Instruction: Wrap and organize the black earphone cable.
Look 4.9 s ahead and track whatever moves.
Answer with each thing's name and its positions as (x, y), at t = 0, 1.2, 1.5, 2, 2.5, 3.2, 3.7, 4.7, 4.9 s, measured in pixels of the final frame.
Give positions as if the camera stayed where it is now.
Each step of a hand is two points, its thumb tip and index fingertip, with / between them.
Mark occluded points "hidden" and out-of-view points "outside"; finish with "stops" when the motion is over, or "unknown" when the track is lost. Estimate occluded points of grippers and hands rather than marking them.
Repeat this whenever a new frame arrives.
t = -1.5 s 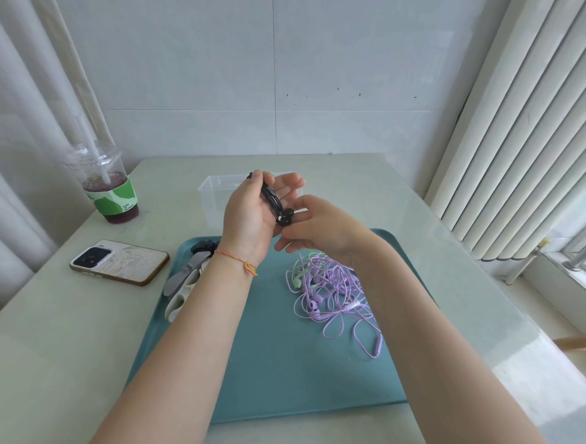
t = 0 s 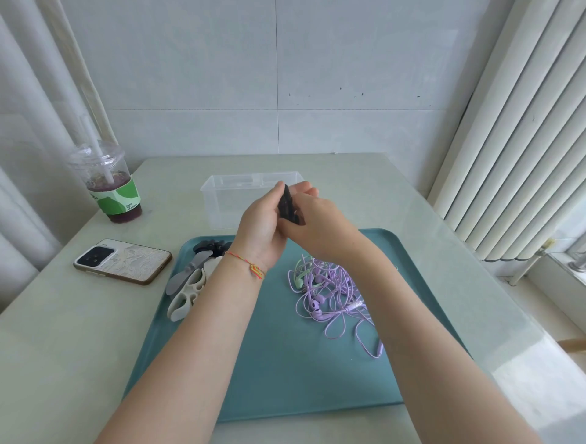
black earphone cable: (288, 205) (299, 203) (308, 194) (309, 187) (303, 198) (308, 228) (291, 245) (289, 251) (295, 237)
left hand: (283, 186)/(311, 190) (302, 195)/(311, 202) (293, 185)/(299, 191) (306, 205)/(315, 197) (303, 208)/(304, 232) (301, 199)/(298, 218) (282, 230)/(286, 242) (242, 256)/(232, 264) (257, 219)/(255, 218)
right hand: (280, 219)/(293, 221) (302, 205)/(303, 221) (311, 198)/(317, 213) (305, 198)/(303, 203) (306, 203)/(309, 221) (288, 182)/(299, 198) (273, 206)/(288, 225) (282, 214)/(294, 230) (297, 195)/(306, 215)

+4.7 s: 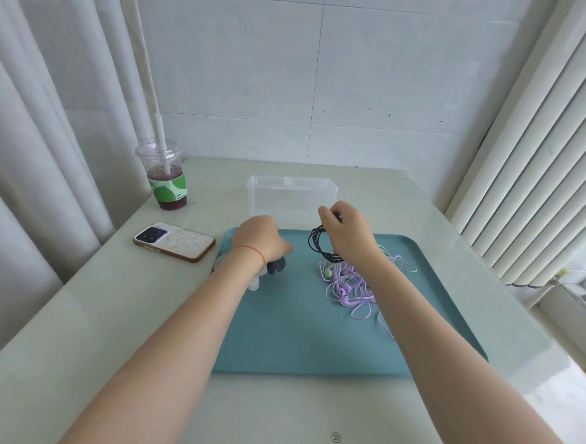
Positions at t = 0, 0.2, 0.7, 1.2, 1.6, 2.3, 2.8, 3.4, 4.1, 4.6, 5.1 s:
black earphone cable: (325, 241) (334, 228) (355, 196) (356, 205) (358, 202) (357, 214) (355, 204) (350, 202) (347, 200) (347, 197) (336, 202)
black plastic clip: hidden (294, 219) (333, 196) (343, 189) (349, 188) (352, 192) (345, 189) (341, 192) (338, 194) (335, 190) (330, 201)
left hand: (281, 244)/(273, 249) (306, 209)/(302, 209) (347, 206)/(347, 184) (356, 190)/(351, 198) (356, 189)/(356, 194) (359, 189)/(339, 207) (340, 191)/(334, 203) (342, 177)/(339, 199) (339, 178)/(343, 202) (339, 178)/(343, 197) (334, 176)/(349, 188)
right hand: (322, 209)/(331, 223) (338, 193)/(344, 210) (359, 156)/(361, 175) (349, 168)/(360, 183) (355, 164)/(359, 178) (355, 162)/(346, 187) (355, 176)/(353, 191) (353, 173)/(340, 190) (347, 177)/(345, 184) (347, 176)/(340, 181) (339, 177)/(337, 187)

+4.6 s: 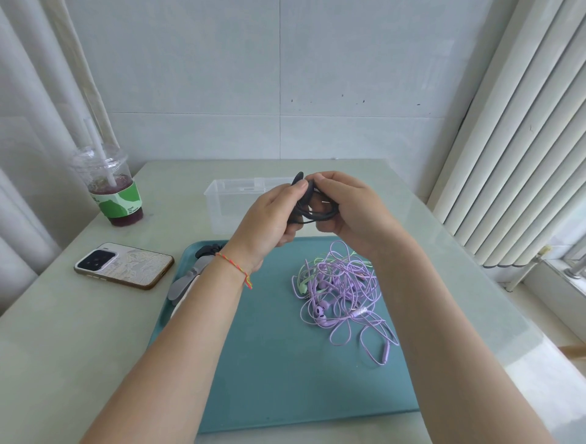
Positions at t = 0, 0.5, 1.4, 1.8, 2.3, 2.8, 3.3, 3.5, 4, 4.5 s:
black earphone cable: (315, 203) (302, 211) (296, 219) (271, 211) (274, 209) (262, 209) (281, 207) (277, 208) (273, 209) (266, 214)
black plastic clip: (300, 196) (295, 210) (292, 219) (259, 207) (268, 206) (255, 202) (277, 201) (270, 199) (265, 201) (257, 205)
left hand: (303, 183)/(311, 204) (296, 180)/(315, 194) (283, 170)/(316, 180) (258, 178)/(269, 191) (265, 175)/(270, 192) (251, 169)/(256, 182) (279, 167)/(276, 184) (264, 164)/(268, 181) (260, 168)/(264, 183) (250, 174)/(255, 191)
right hand: (313, 179)/(305, 185) (304, 181)/(302, 194) (296, 196)/(291, 205) (285, 216)/(286, 207) (282, 227)/(273, 231) (278, 223)/(271, 223) (280, 228)/(276, 222) (280, 228)/(274, 224) (282, 230)/(276, 223) (277, 231)/(277, 224)

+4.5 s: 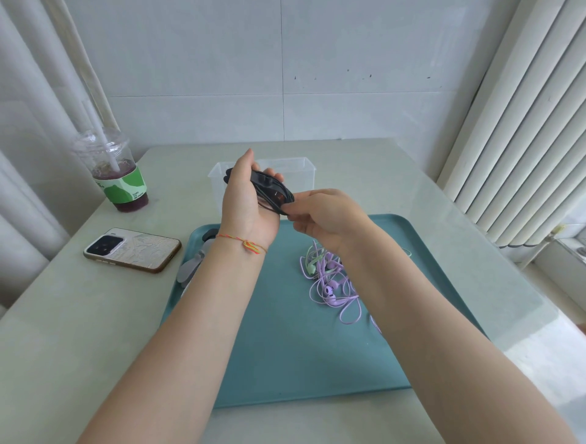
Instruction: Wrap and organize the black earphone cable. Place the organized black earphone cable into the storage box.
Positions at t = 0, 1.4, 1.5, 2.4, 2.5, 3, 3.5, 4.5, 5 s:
black earphone cable: (272, 194) (262, 185) (267, 188) (258, 202) (259, 203) (252, 194) (258, 146) (244, 207) (248, 211)
black plastic clip: (263, 185) (257, 193) (262, 195) (258, 202) (262, 203) (253, 193) (260, 144) (248, 206) (249, 212)
left hand: (255, 153)/(260, 170) (253, 153)/(259, 162) (264, 156)/(280, 152) (244, 155)/(253, 179) (250, 158)/(253, 177) (215, 136)/(262, 148) (208, 171)/(207, 163) (224, 178)/(224, 179) (229, 178)/(224, 177)
right hand: (284, 211)/(284, 204) (281, 188)/(284, 197) (285, 185)/(280, 195) (267, 213)/(290, 207) (278, 210)/(294, 203) (285, 203)/(283, 196) (290, 152)/(286, 148) (270, 205)/(271, 204) (271, 180)/(275, 189)

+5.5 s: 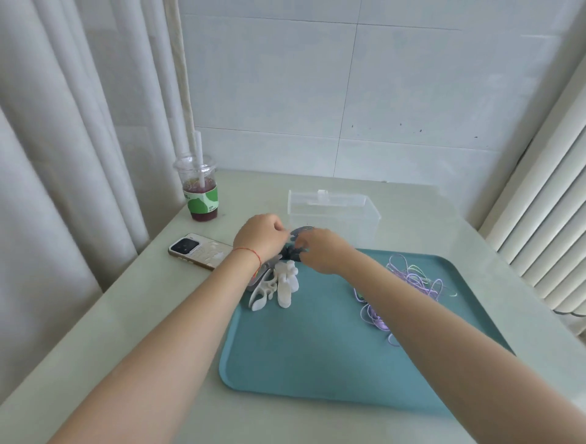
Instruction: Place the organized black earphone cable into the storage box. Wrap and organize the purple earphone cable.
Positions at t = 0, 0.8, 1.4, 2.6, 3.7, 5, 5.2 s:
tangled purple earphone cable: (396, 295) (407, 312) (412, 313) (423, 302) stops
left hand: (281, 233)/(281, 239) (348, 277)/(359, 277) (330, 226)/(334, 220) (379, 230)/(379, 219) (391, 285)/(386, 276) (386, 219)/(390, 227) (388, 215)/(391, 224)
right hand: (305, 250)/(299, 252) (385, 268)/(378, 273) (404, 275)/(406, 283) (413, 221)/(431, 228) (456, 183)/(443, 172) (406, 247)/(401, 248) (403, 246)/(398, 248)

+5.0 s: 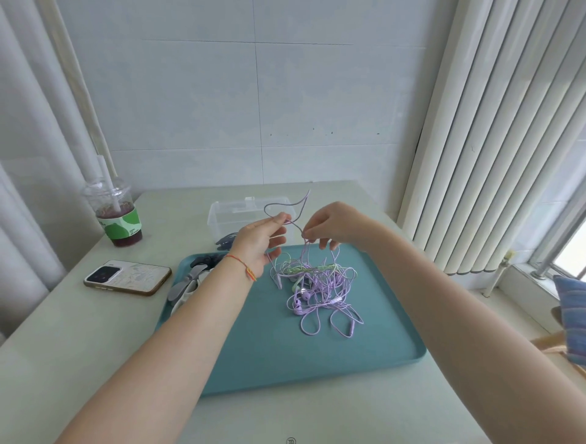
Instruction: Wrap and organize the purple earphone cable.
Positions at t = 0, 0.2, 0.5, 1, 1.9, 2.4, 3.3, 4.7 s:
left hand: (287, 214)/(291, 220) (288, 211)/(292, 218) (308, 239)/(304, 242) (285, 244)/(284, 247) (245, 218)/(251, 208) (305, 243)/(309, 247) (304, 249)/(302, 256) (305, 252)/(305, 252)
right hand: (308, 236)/(306, 238) (304, 236)/(300, 238) (307, 217)/(307, 218) (328, 190)/(327, 189) (310, 191)/(309, 193) (305, 189)/(304, 191) (301, 240)/(300, 244) (321, 185)/(322, 190)

